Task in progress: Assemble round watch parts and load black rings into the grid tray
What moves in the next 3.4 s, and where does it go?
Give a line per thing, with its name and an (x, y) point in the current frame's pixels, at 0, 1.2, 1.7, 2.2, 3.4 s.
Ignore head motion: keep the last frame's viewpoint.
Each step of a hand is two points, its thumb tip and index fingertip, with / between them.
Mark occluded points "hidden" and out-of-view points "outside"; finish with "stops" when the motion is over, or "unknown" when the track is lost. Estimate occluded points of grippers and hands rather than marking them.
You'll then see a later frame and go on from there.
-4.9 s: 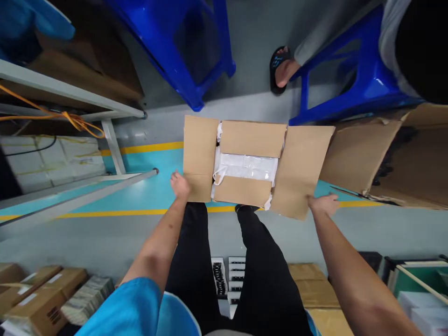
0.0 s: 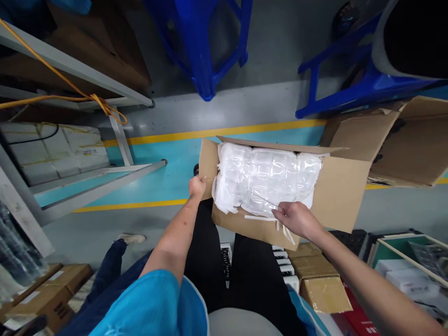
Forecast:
open cardboard box: (273, 185) (272, 175) (267, 184) (283, 185) (259, 192)
white wrapped bundle of plastic trays: (266, 180) (262, 178) (255, 183) (270, 197) (278, 183)
left hand: (204, 177)/(202, 178) (225, 157)/(213, 140) (235, 144)/(231, 141) (238, 143)/(234, 140) (243, 207)/(242, 195)
right hand: (275, 208)/(287, 217) (281, 217)/(284, 222) (276, 228)/(278, 234) (319, 262)/(336, 286) (338, 258)/(348, 279)

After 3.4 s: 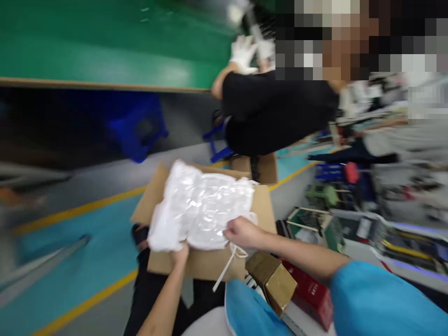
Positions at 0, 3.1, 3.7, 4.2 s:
open cardboard box: (206, 224) (215, 208) (215, 208) (218, 204)
white wrapped bundle of plastic trays: (203, 209) outside outside outside
left hand: (188, 236)/(186, 229) (135, 263)/(131, 272) (163, 227)/(159, 229) (217, 215)/(216, 215)
right hand: (225, 231)/(232, 239) (127, 48)/(130, 38) unknown

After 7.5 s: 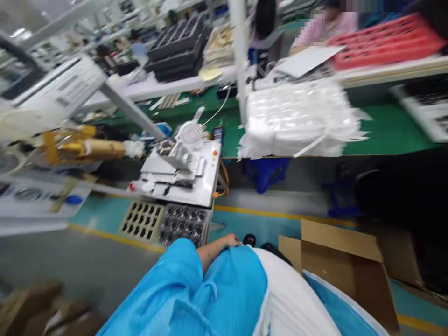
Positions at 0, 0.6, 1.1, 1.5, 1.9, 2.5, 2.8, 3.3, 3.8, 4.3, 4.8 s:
white wrapped bundle of plastic trays: (298, 117) (298, 117) (298, 117) (285, 117) (280, 118) (301, 112) (335, 120) (347, 115) (348, 109) (360, 101) (358, 100)
left hand: (241, 243)/(238, 244) (238, 243)/(235, 249) (235, 167)/(234, 166) (249, 109)/(242, 112) (248, 112)/(244, 115) (257, 113)/(252, 116) (296, 108)/(288, 110) (306, 105)/(298, 107) (307, 102)/(299, 107) (322, 91)/(307, 83) (352, 108)/(352, 99)

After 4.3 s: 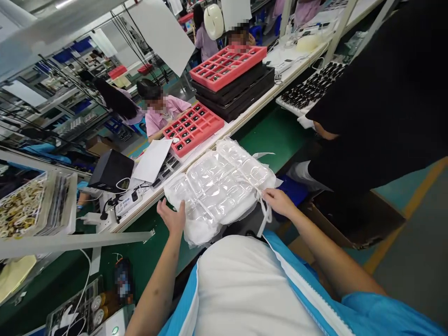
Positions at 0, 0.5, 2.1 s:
left hand: (185, 199)/(169, 197) (218, 194)/(214, 184) (219, 194)/(214, 184)
right hand: (261, 194)/(267, 201) (273, 170)/(270, 173) (279, 177)/(277, 157)

